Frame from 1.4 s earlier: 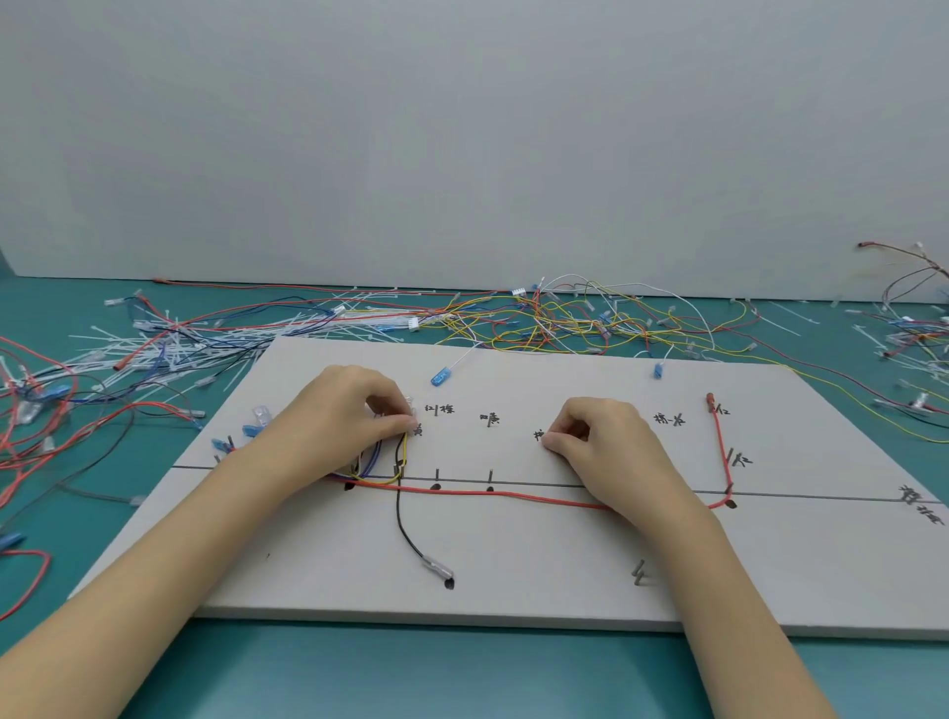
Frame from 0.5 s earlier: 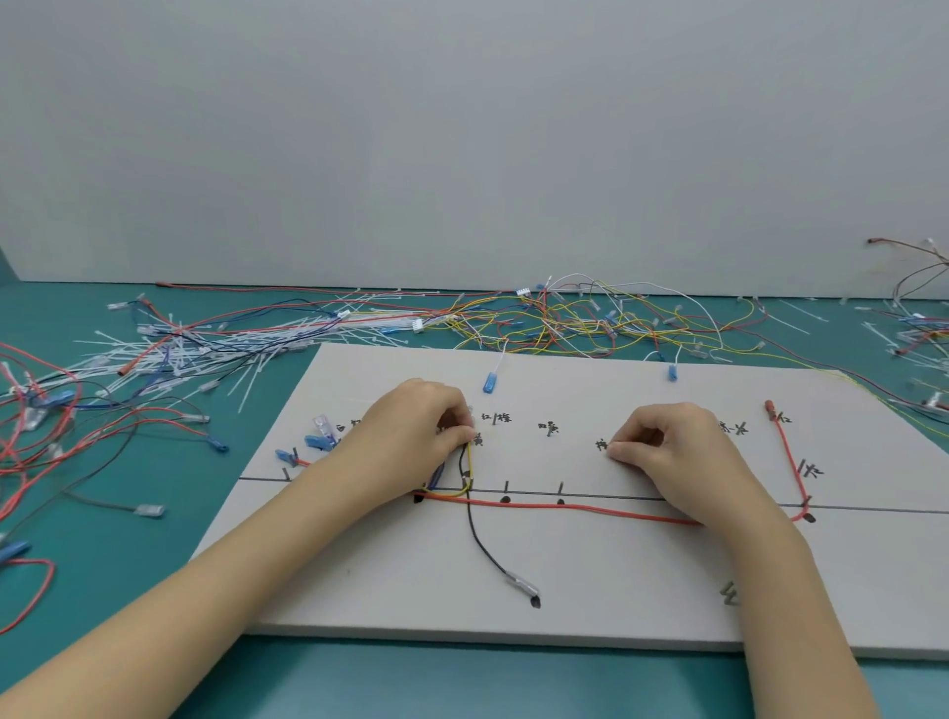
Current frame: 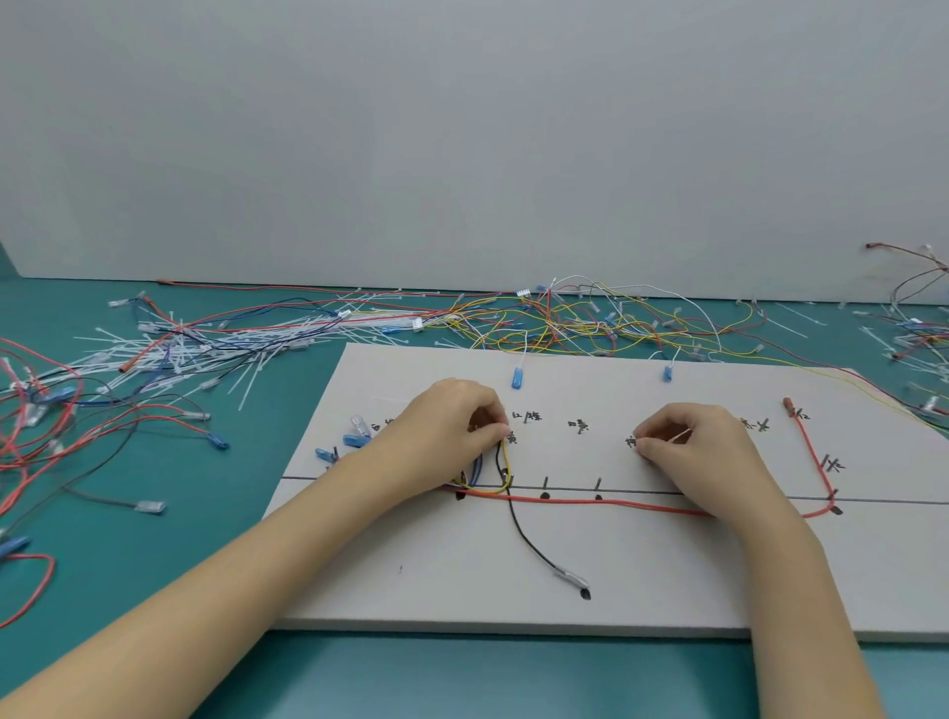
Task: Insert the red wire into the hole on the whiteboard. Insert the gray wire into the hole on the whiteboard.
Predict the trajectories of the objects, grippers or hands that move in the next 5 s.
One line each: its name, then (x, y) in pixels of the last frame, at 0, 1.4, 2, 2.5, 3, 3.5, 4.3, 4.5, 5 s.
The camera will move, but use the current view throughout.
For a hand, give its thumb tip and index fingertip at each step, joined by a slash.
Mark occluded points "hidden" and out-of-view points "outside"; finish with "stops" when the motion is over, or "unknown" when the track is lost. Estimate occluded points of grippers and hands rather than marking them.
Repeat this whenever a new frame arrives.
red wire with gray leads and blue connector: (133, 420) (133, 420) (133, 420) (133, 420) (173, 397) (346, 390) (465, 346) (483, 378) (546, 419)
left hand: (507, 422)/(504, 428) (443, 408)/(454, 416) (421, 396)/(440, 400) (270, 410)/(263, 391) (296, 380)/(323, 372) (463, 390)/(474, 370) (400, 353)/(382, 363) (393, 369)/(355, 385) (344, 384)/(356, 350)
right hand: (642, 441)/(632, 442) (586, 429)/(573, 417) (589, 432)/(572, 418) (587, 433)/(570, 419) (586, 434)/(571, 420) (470, 433)/(451, 380) (590, 315)/(572, 317) (655, 313)/(640, 311) (673, 336)/(675, 332)

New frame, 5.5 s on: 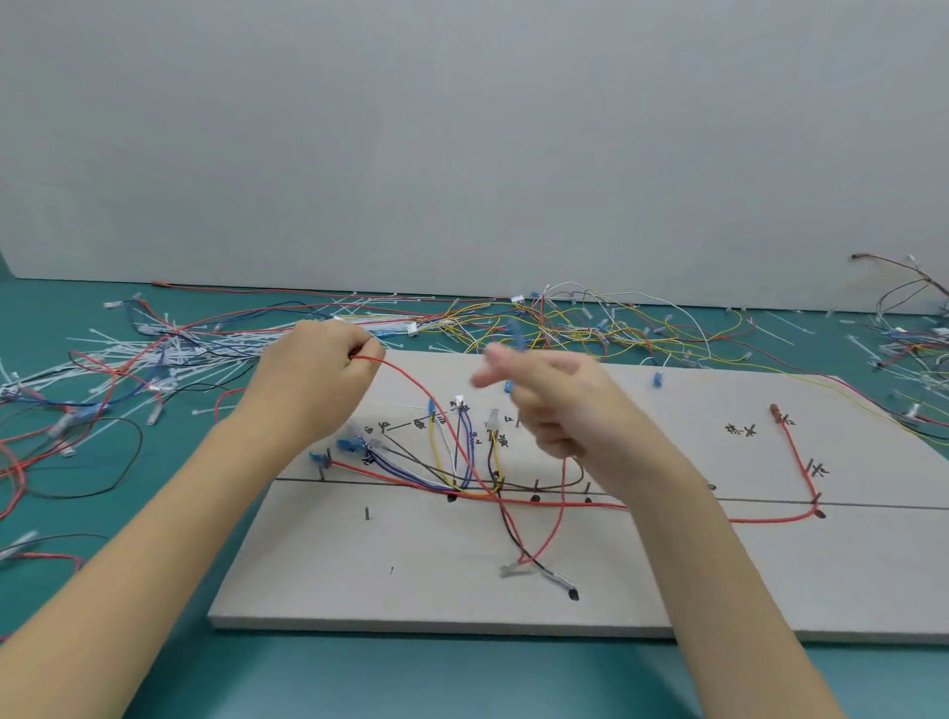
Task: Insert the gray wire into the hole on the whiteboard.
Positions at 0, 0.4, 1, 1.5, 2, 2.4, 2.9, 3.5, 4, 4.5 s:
red wire with gray leads and blue connector: (482, 482) (488, 497) (619, 365) (592, 408) (480, 429) (535, 453) (598, 461) (603, 539) (592, 524) (637, 516)
left hand: (362, 338)/(339, 371) (374, 353)/(340, 371) (363, 342)/(335, 357) (320, 318)/(319, 345) (397, 347)/(372, 389) (360, 360)/(325, 389) (350, 346)/(324, 376) (480, 358)/(481, 403) (502, 402)/(485, 408) (443, 337)/(435, 353)
right hand: (483, 344)/(475, 384) (459, 323)/(445, 377) (642, 318)/(648, 333) (656, 340)/(671, 355) (418, 406)/(410, 365) (495, 351)/(502, 357) (578, 343)/(570, 352) (509, 451)/(497, 467) (512, 404)/(473, 462) (518, 398)/(494, 411)

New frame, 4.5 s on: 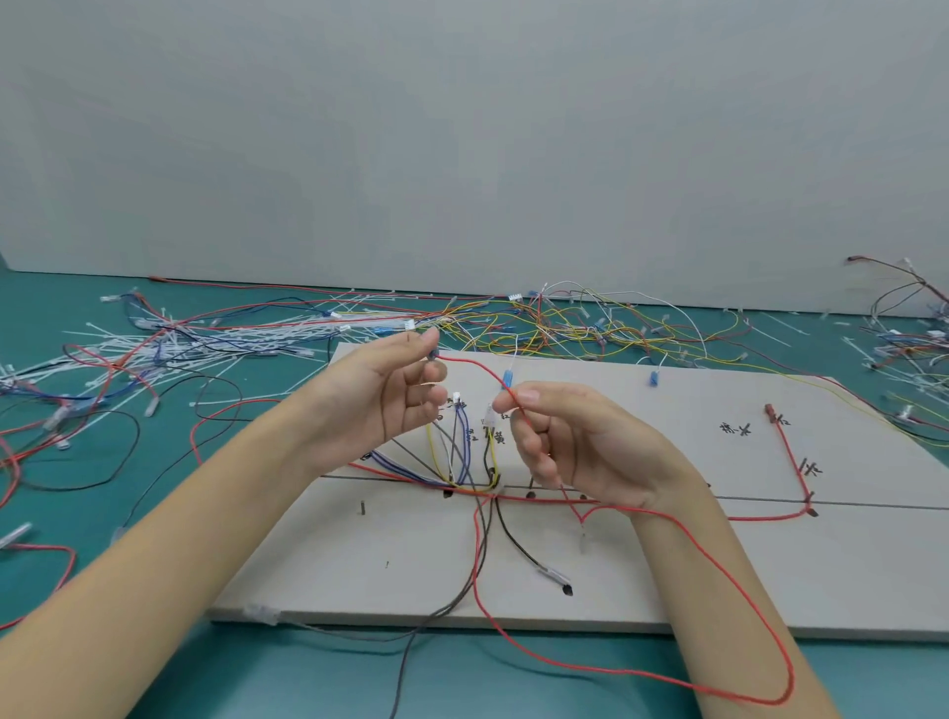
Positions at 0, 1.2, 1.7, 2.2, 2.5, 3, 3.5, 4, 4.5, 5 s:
red wire with gray leads and blue connector: (630, 510) (591, 524) (610, 498) (622, 519) (607, 550) (639, 532) (645, 527) (648, 518) stops
left hand: (440, 333)/(432, 349) (384, 329)/(402, 314) (416, 371)/(406, 378) (332, 474)/(313, 465) (328, 497)/(320, 498) (360, 501)/(357, 497) (359, 496)/(374, 505) (449, 522)/(407, 486) (446, 662)/(467, 483) (460, 486)/(475, 497)
right hand: (515, 394)/(491, 407) (443, 463)/(427, 481) (463, 413)/(435, 438) (452, 483)/(442, 500) (413, 533)/(417, 537) (470, 497)/(462, 499) (489, 492)/(485, 497) (510, 475)/(495, 478) (512, 479)/(500, 481) (514, 500)/(528, 502)

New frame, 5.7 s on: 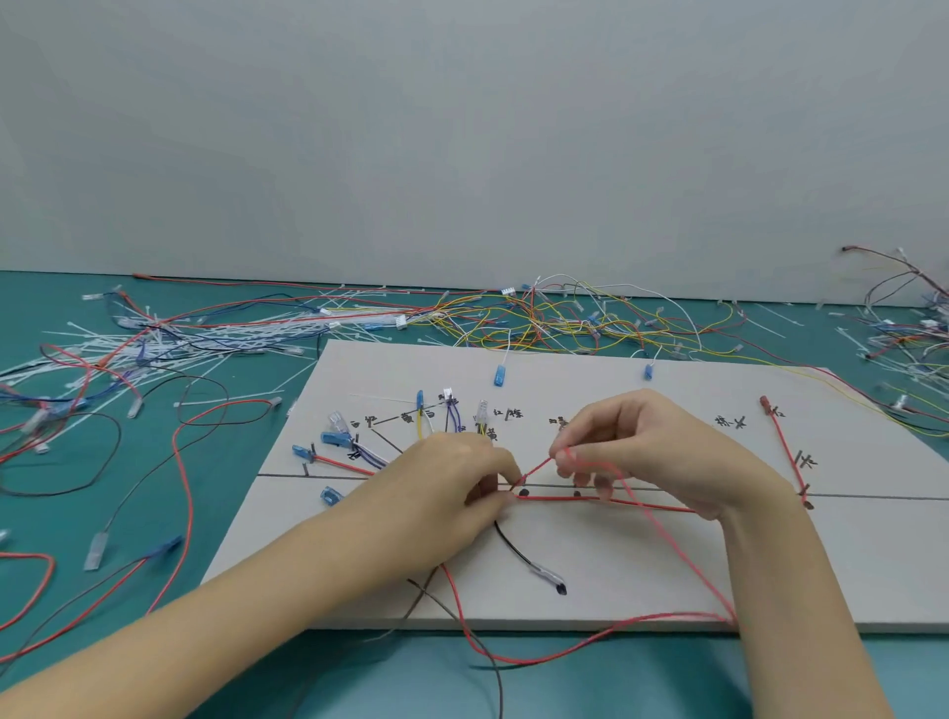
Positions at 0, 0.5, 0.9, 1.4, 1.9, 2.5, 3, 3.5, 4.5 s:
red wire with gray leads and blue connector: (638, 501) (689, 483) (695, 483) (691, 482) (689, 486) (692, 486) (689, 473) (674, 446) (605, 432)
left hand: (517, 486)/(523, 486) (519, 501)/(532, 483) (474, 469)/(485, 463) (446, 464)/(462, 465) (436, 491)/(476, 471) (457, 519)/(474, 507) (497, 536)/(526, 543) (477, 481)/(493, 483) (508, 477)/(483, 448)
right hand: (554, 466)/(552, 463) (557, 433)/(557, 449) (569, 411)/(564, 431) (570, 435)/(570, 457) (571, 480)/(584, 504) (566, 493)/(580, 516) (566, 493)/(578, 515) (568, 479)/(578, 501) (494, 406)/(507, 422)

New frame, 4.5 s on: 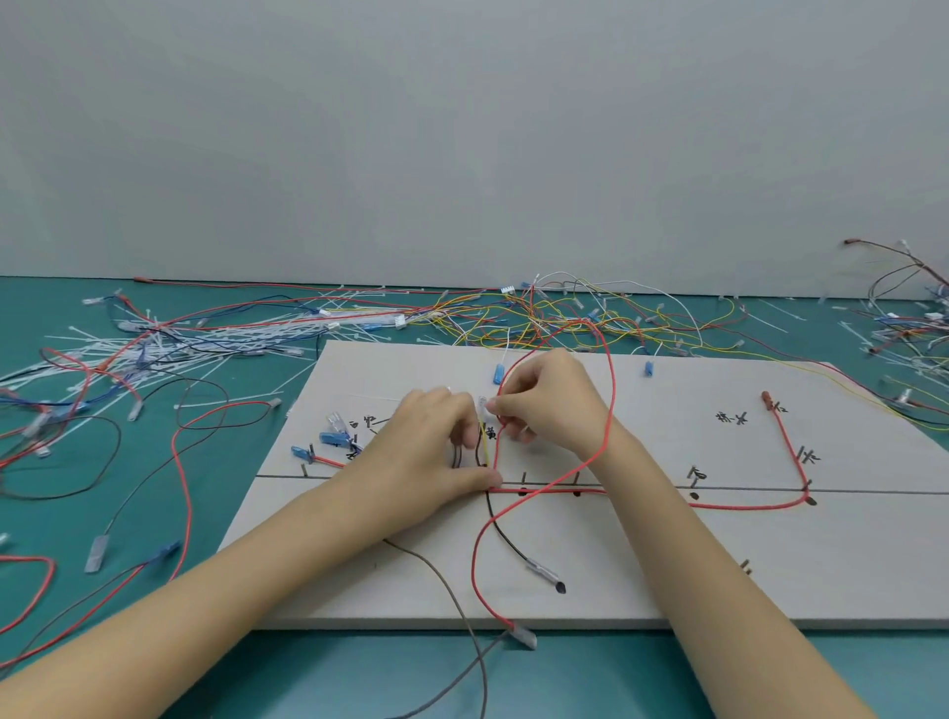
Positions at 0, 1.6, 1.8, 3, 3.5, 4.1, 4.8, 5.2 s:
red wire with gray leads and blue connector: (605, 430) (527, 417) (535, 425) (583, 431) (592, 443) (598, 490) (622, 473) (622, 475)
left hand: (507, 476)/(481, 447) (409, 404)/(429, 374) (421, 430)/(464, 421) (482, 475)/(482, 472) (497, 476)/(483, 479) (497, 476)/(479, 482) (499, 479)/(479, 477) (502, 473)/(508, 472)

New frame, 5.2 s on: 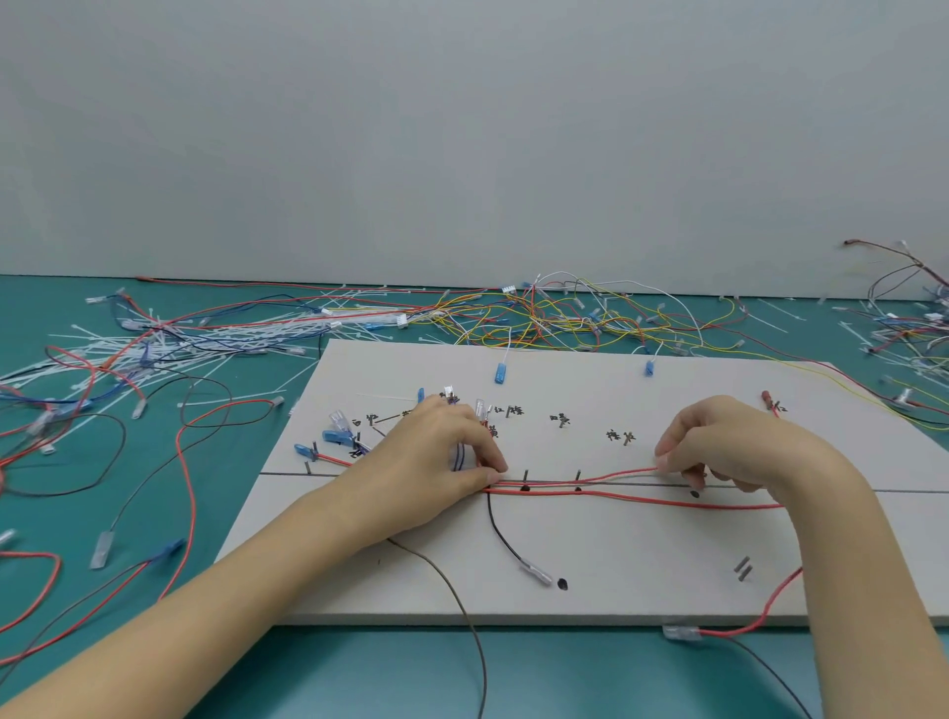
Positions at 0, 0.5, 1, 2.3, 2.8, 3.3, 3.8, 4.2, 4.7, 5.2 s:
white wiring board: (623, 474) (623, 474) (622, 473) (507, 451) stops
red wire with gray leads and blue connector: (623, 473) (626, 486) (625, 478) (510, 462) (522, 466) (496, 466) stops
left hand: (504, 471)/(510, 469) (503, 468)/(508, 470) (492, 461)/(497, 470) (376, 434)/(378, 449) (496, 433)/(512, 429) (618, 472)/(619, 458) (635, 464)/(659, 463) (674, 471)/(708, 463) (675, 471)/(699, 460) (670, 469)/(700, 458)
right hand: (666, 465)/(663, 464) (692, 489)/(698, 482) (687, 480)/(688, 484) (576, 459)/(574, 462) (668, 469)/(676, 467) (695, 429)/(678, 430) (712, 462)/(686, 451) (722, 466)/(700, 463) (698, 394)/(678, 398) (680, 406)/(661, 395)

